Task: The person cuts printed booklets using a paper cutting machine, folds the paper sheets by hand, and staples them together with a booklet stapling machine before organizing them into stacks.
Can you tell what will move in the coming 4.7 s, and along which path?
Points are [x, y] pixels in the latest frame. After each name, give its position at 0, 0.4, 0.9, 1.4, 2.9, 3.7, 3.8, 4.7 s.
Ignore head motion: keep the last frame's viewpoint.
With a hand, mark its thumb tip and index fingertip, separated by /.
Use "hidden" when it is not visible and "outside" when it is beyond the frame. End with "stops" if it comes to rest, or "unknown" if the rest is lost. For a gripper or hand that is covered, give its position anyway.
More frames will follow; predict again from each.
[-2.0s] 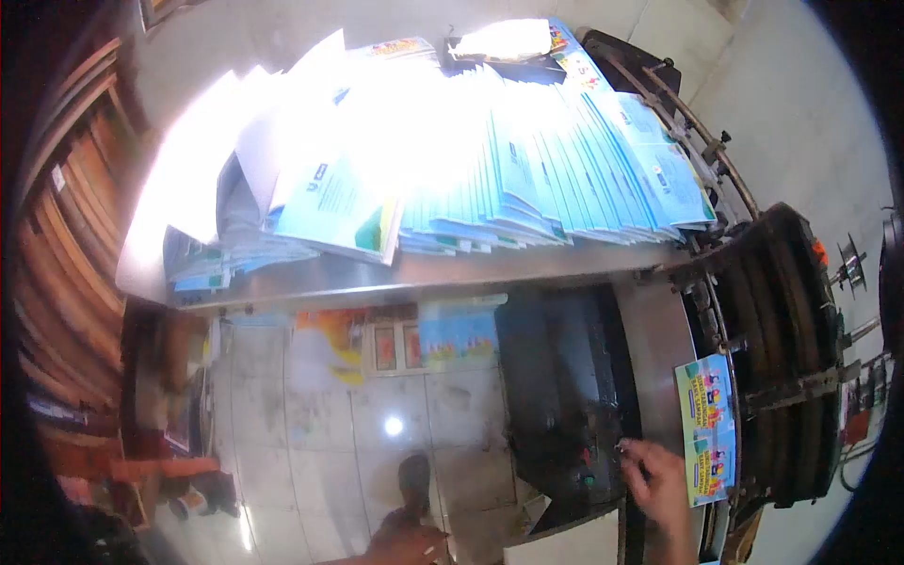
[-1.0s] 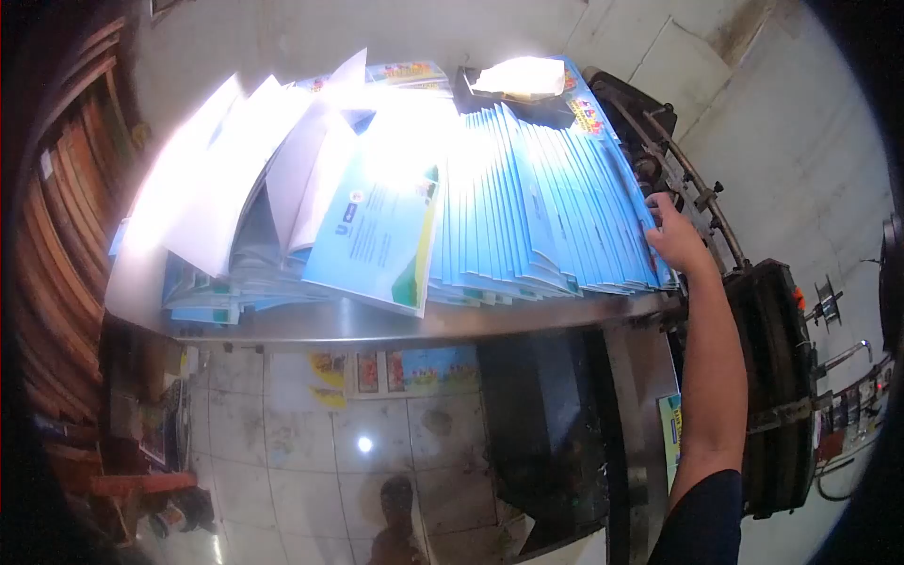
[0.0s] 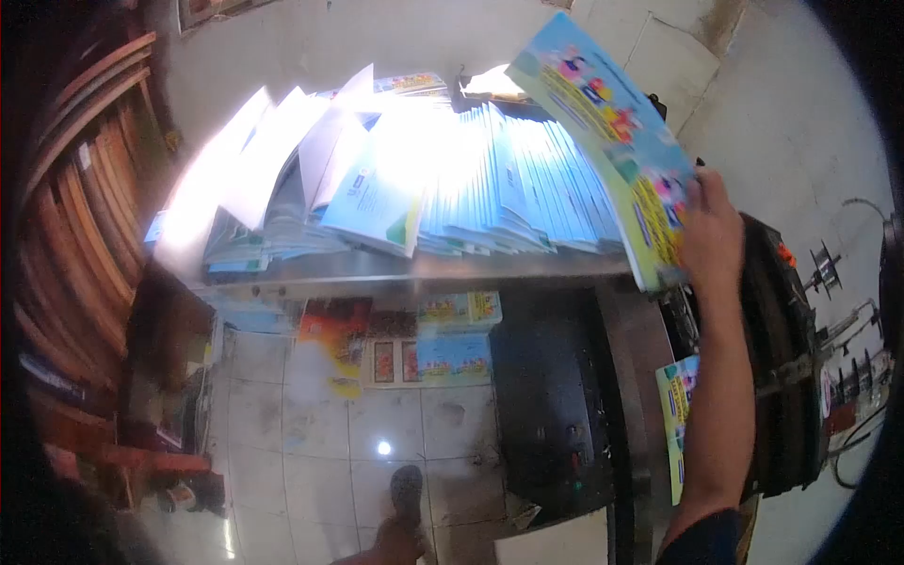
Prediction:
blue and yellow booklet: [619, 148] outside outside outside outside outside outside hidden
left hand: [426, 548]/[419, 522] [470, 564]/[464, 556] outside/[476, 560] outside outside outside outside outside
right hand: [693, 184]/[691, 179] outside outside outside outside outside outside outside

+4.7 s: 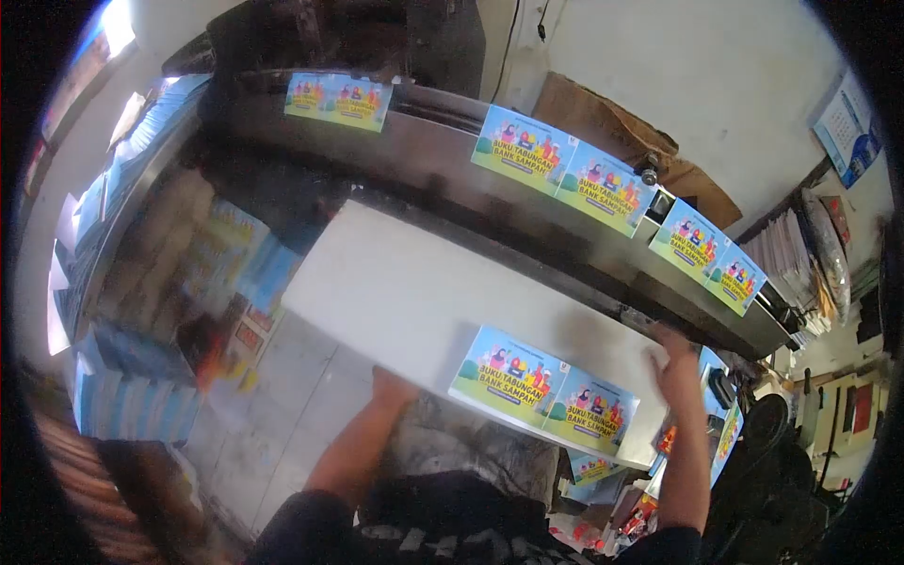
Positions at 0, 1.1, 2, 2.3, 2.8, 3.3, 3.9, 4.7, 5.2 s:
blue and yellow booklet: [545, 391] [757, 209] [565, 170] [565, 170] [565, 170] [565, 170] [565, 170] [565, 170] hidden
blue and yellow booklet: hidden [551, 391] [528, 381] [597, 337] [693, 250] [280, 87] stops
blue and yellow booklet: hidden hidden hidden [538, 388] [538, 388] [533, 379] [713, 203] [447, 117] [447, 117]
left hand: [424, 366]/[415, 348] [423, 360]/[413, 340] [421, 364]/[416, 344] [418, 367]/[415, 349] [425, 361]/[416, 341] [421, 365]/[418, 343] [426, 362]/[418, 340] [275, 260]/[267, 262] unknown
right hand: [653, 357]/[656, 330] [767, 269]/[768, 241] [548, 437]/[561, 395] [678, 326]/[683, 335] [704, 312]/[700, 288] [551, 426]/[559, 392] [744, 265]/[743, 235] [647, 407]/[654, 397] unknown

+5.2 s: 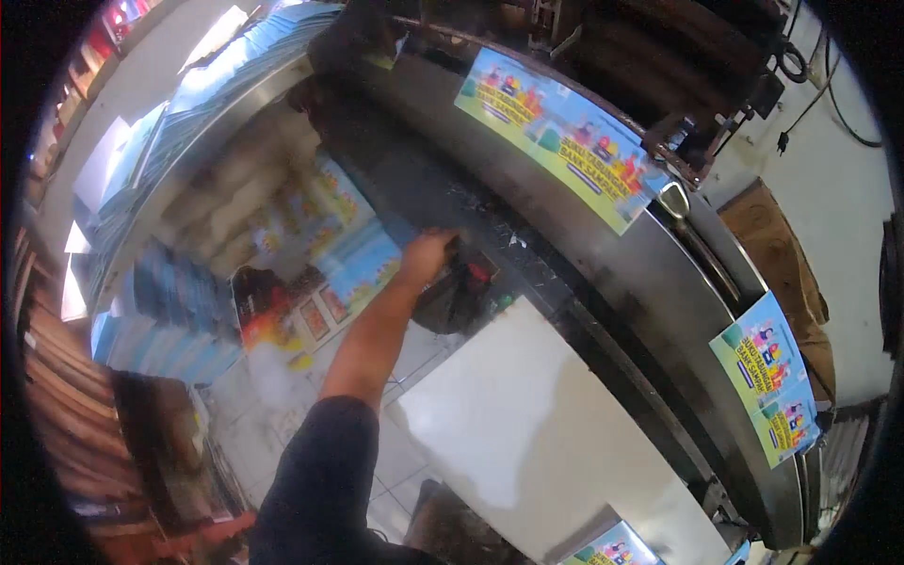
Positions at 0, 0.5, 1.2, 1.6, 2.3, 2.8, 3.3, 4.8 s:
blue and yellow booklet: [614, 548] [614, 548] [635, 562] outside hidden hidden hidden hidden
blue and yellow booklet: hidden hidden hidden hidden outside outside outside [799, 416]

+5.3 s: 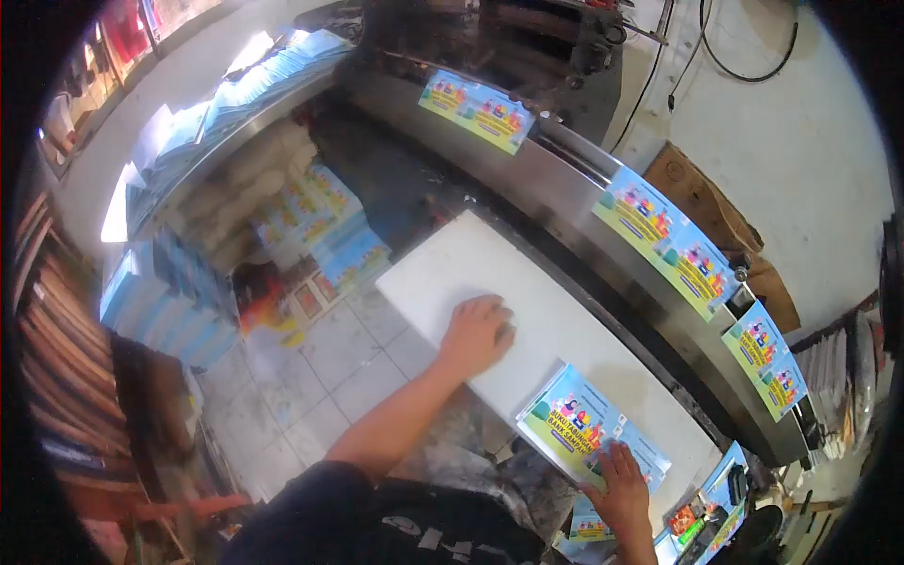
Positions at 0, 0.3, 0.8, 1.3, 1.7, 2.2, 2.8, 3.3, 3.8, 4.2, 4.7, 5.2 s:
blue and yellow booklet: [595, 432] [592, 429] [791, 318] [667, 236] [667, 236] [667, 236] [667, 236] [667, 236] [667, 236] [667, 236] [667, 236] hidden
blue and yellow booklet: hidden hidden [594, 434] [594, 434] [595, 419] [813, 301] [665, 233] stops
blue and yellow booklet: hidden hidden hidden hidden hidden [594, 425] [594, 425] [611, 421] [759, 325] [488, 82] stops
blue and yellow booklet: hidden hidden hidden hidden hidden hidden hidden hidden [597, 416] [597, 416] [597, 412] [631, 417]
right hand: [586, 489]/[604, 455] [617, 475]/[617, 457] [793, 381]/[802, 353] [592, 479]/[606, 446] [586, 474]/[610, 441] [814, 372]/[830, 347] [588, 472]/[611, 433] [669, 434]/[672, 430] [765, 374]/[766, 350] [606, 457]/[629, 424] [587, 479]/[616, 434] [694, 424]/[696, 417]

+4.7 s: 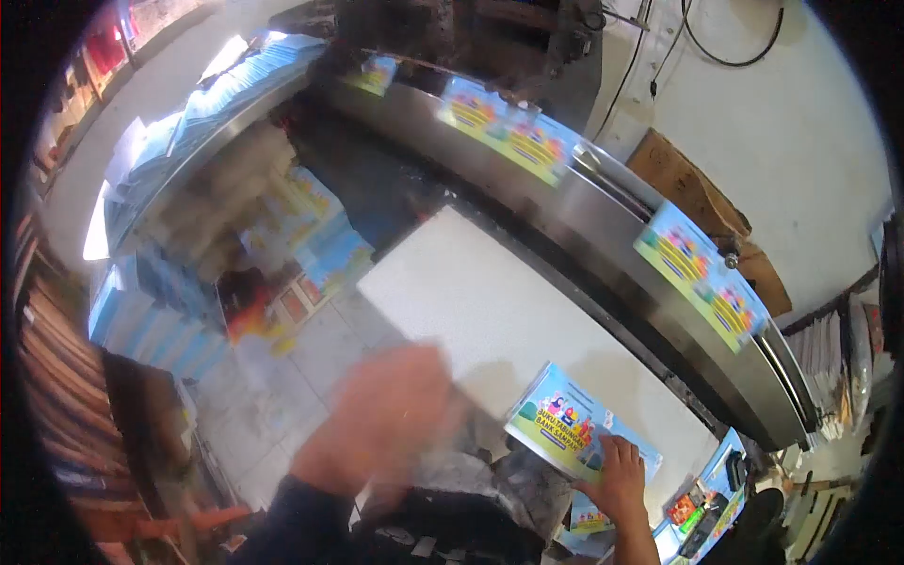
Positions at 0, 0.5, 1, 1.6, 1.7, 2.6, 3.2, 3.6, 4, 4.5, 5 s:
blue and yellow booklet: [583, 427] [620, 428] [456, 104] stops
blue and yellow booklet: hidden hidden [606, 459] [584, 443] [582, 443] [655, 230] stops
blue and yellow booklet: hidden hidden hidden hidden hidden [576, 442] [575, 442] [694, 374] [768, 332] [386, 98] [386, 98]
blue and yellow booklet: hidden hidden hidden hidden hidden hidden hidden [587, 443] [587, 443] [587, 443] [568, 458]
right hand: [577, 487]/[605, 441] [685, 430]/[687, 421] [738, 399]/[739, 373] [565, 496]/[601, 454] [572, 494]/[601, 451] [600, 456]/[621, 424] [555, 495]/[591, 451] [739, 404]/[738, 385] [754, 380]/[757, 350] [570, 499]/[592, 460] [633, 461]/[626, 448]

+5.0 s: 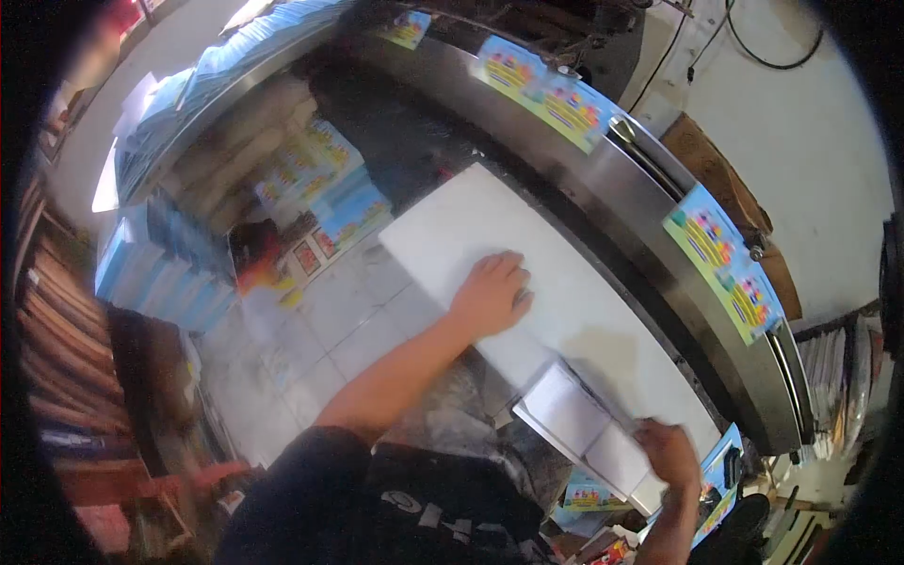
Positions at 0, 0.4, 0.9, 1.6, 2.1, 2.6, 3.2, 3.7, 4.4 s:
blue and yellow booklet: [590, 431] [823, 269] [650, 182] [650, 182] [650, 182] [650, 182] [650, 182] [652, 124] [633, 313]
right hand: [643, 440]/[637, 426] [817, 344]/[826, 319] [723, 386]/[730, 372] [685, 370]/[687, 369] [684, 369]/[685, 373] [685, 368]/[687, 371] [682, 368]/[684, 375] [687, 366]/[688, 376] [632, 416]/[692, 360]

